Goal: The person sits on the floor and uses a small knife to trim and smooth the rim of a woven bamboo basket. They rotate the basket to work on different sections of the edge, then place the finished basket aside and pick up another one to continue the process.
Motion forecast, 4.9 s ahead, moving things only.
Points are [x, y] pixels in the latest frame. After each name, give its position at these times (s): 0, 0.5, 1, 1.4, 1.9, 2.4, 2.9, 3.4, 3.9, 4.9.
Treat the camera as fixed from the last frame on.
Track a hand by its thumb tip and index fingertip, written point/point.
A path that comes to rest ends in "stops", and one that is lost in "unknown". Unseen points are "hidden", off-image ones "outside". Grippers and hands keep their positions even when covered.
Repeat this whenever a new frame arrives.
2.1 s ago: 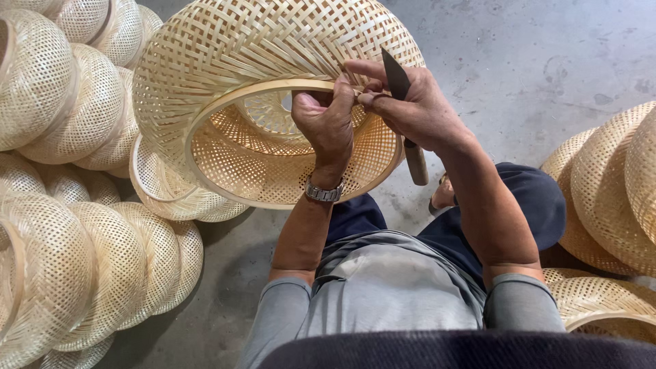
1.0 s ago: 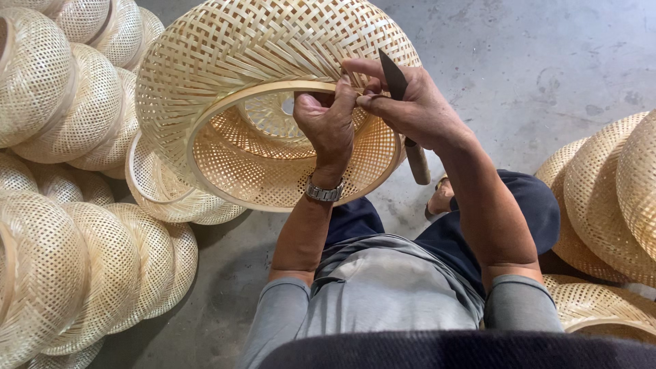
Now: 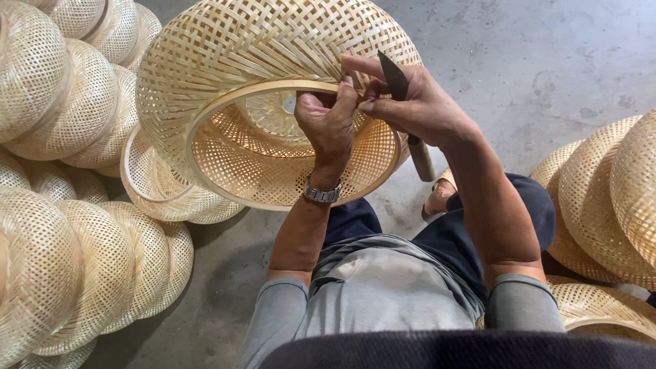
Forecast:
woven bamboo basket: [278, 98] [282, 96] [286, 93] [297, 90] [285, 92] [282, 97] [297, 101] [315, 94] [306, 98] [425, 123]
small knife with wooden handle: [407, 118] [411, 127] hidden hidden hidden [427, 124] [426, 82] hidden hidden hidden
left hand: [347, 81]/[346, 74] [342, 71]/[346, 72] [337, 79]/[342, 79] [251, 57]/[258, 57] [295, 54]/[302, 54] [304, 77]/[317, 72] [344, 88]/[356, 81] [283, 53]/[293, 54] [288, 64]/[304, 68] [501, 157]/[505, 119]
right hand: [369, 109]/[349, 63] [371, 119]/[357, 79] [383, 107]/[415, 42] [388, 105]/[420, 42] [409, 100]/[434, 64] [361, 119]/[384, 67] [389, 114]/[430, 28] [405, 104]/[459, 36] [397, 135]/[444, 66] [468, 216]/[518, 193]

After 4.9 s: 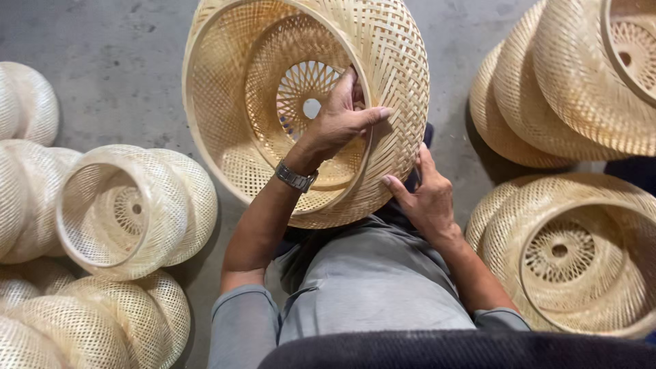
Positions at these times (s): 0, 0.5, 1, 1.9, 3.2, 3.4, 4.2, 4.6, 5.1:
woven bamboo basket: [308, 103] [350, 110] [353, 117] [358, 117] stops
small knife with wooden handle: hidden [507, 151] [474, 113] [486, 125] [473, 118] stops
left hand: [388, 110]/[380, 69] [426, 136]/[428, 100] [431, 142]/[434, 112] [443, 145]/[448, 115] [426, 148]/[436, 121] stops
right hand: [385, 176]/[420, 137] [476, 148]/[479, 131] [442, 127]/[439, 113] [451, 128]/[450, 123] [440, 131]/[435, 116] [444, 133]/[439, 121] [447, 136]/[443, 121] stops

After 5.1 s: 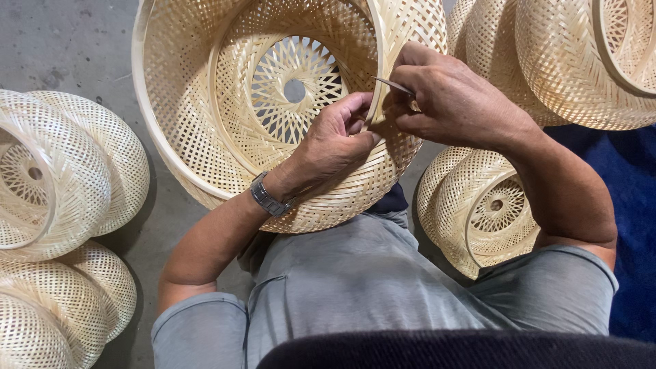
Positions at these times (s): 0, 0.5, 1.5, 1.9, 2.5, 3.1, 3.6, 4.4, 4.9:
woven bamboo basket: [291, 92] [291, 91] [291, 92] [289, 93] [293, 94] [292, 91] [293, 90] [293, 76] [300, 73]
small knife with wooden handle: [428, 97] [429, 98] [447, 96] [439, 95] [447, 95] [443, 96] [462, 121] hidden hidden
left hand: [373, 140]/[390, 101] [373, 139]/[394, 99] [378, 134]/[395, 103] [377, 134]/[392, 86] [379, 134]/[392, 87] [377, 127]/[390, 84] [374, 130]/[389, 81] [385, 89]/[371, 104] outside
right hand: [397, 120]/[399, 103] [401, 114]/[395, 101] [383, 101]/[391, 94] [392, 109]/[401, 93] [391, 104]/[393, 90] [394, 101]/[402, 85] [388, 148]/[390, 97] [406, 73]/[432, 34] [408, 77]/[436, 20]

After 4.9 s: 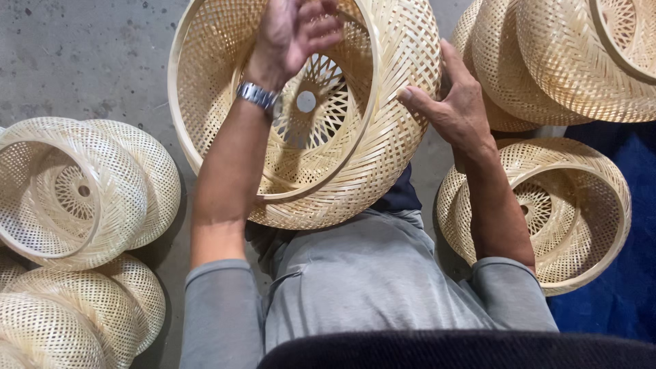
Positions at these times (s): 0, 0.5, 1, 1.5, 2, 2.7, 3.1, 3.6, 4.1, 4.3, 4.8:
woven bamboo basket: [305, 97] [274, 56] [85, 84] [53, 163] [36, 182] [15, 204] [20, 222] [11, 255] [13, 264] [16, 262] [21, 261]
small knife with wooden handle: hidden hidden hidden hidden [322, 134] [338, 172] [337, 178] [313, 170] [271, 156] [256, 145] [257, 144]
left hand: outside outside [96, 53]/[80, 20] [96, 124]/[88, 110] [122, 135]/[108, 120] [16, 147]/[34, 142] outside [22, 221]/outside [79, 199]/[10, 205] [82, 197]/[12, 202] [95, 194]/[36, 195]
right hand: [402, 96]/[427, 44] [371, 98]/[437, 21] [278, 120]/[300, 29] [255, 140]/[232, 62] [254, 103]/[253, 44] [308, 131]/[300, 137] [314, 145]/[306, 148] [199, 150]/[182, 116] [189, 160]/[212, 149] [169, 172]/[198, 150] [157, 167]/[203, 153]

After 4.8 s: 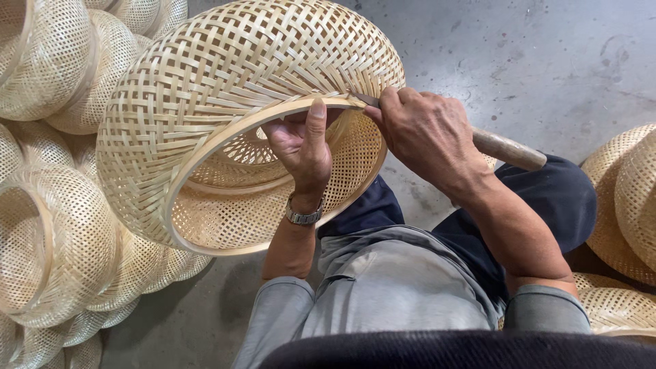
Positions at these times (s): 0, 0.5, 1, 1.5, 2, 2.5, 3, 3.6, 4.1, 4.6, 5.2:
woven bamboo basket: [250, 125] [250, 124] [257, 112] [256, 113] [257, 112] [252, 113] [251, 114] [251, 111] [252, 111] [256, 110] [259, 110]
small knife with wooden handle: [451, 131] [442, 130] [431, 129] [427, 126] [431, 133] [387, 103] [384, 100] [386, 99] [384, 99] [404, 124] [393, 137]
left hand: [318, 107]/[285, 87] [318, 111]/[286, 89] [328, 99]/[306, 86] [321, 98]/[302, 84] [321, 85]/[311, 79] [332, 89]/[324, 80] [335, 89]/[327, 80] [318, 100]/[324, 92] [326, 98]/[328, 91] [325, 85]/[313, 76] [324, 86]/[312, 78]
right hand: [365, 110]/[397, 118] [369, 101]/[393, 118] [363, 105]/[378, 120] [365, 101]/[377, 126] [373, 104]/[381, 107] [353, 100]/[386, 46] [357, 102]/[380, 48] [357, 97]/[382, 46] [357, 97]/[378, 51] [365, 112]/[363, 93] [354, 128]/[350, 97]

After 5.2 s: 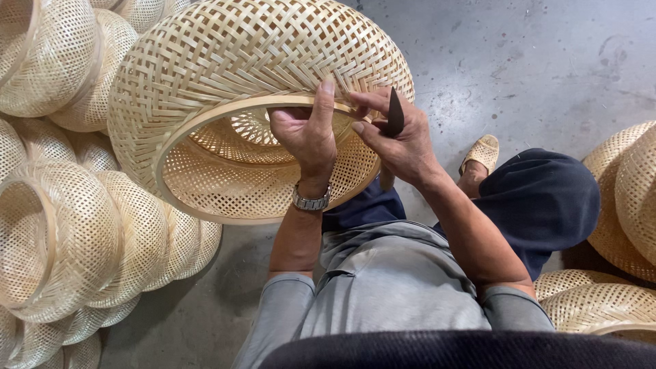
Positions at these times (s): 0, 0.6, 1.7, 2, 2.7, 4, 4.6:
small knife with wooden handle: [393, 135] [390, 136] [410, 83] [411, 76] [407, 79] [390, 91] [425, 124]
left hand: [324, 86]/[313, 78] [333, 93]/[332, 90] [284, 91]/[300, 105] [300, 89]/[317, 90] [303, 90]/[322, 96] [318, 97]/[333, 103] [307, 93]/[327, 94]
right hand: [354, 127]/[350, 96] [360, 129]/[349, 100] [366, 99]/[402, 37] [370, 92]/[411, 42] [368, 95]/[410, 43] [375, 103]/[417, 40] [389, 99]/[393, 78]

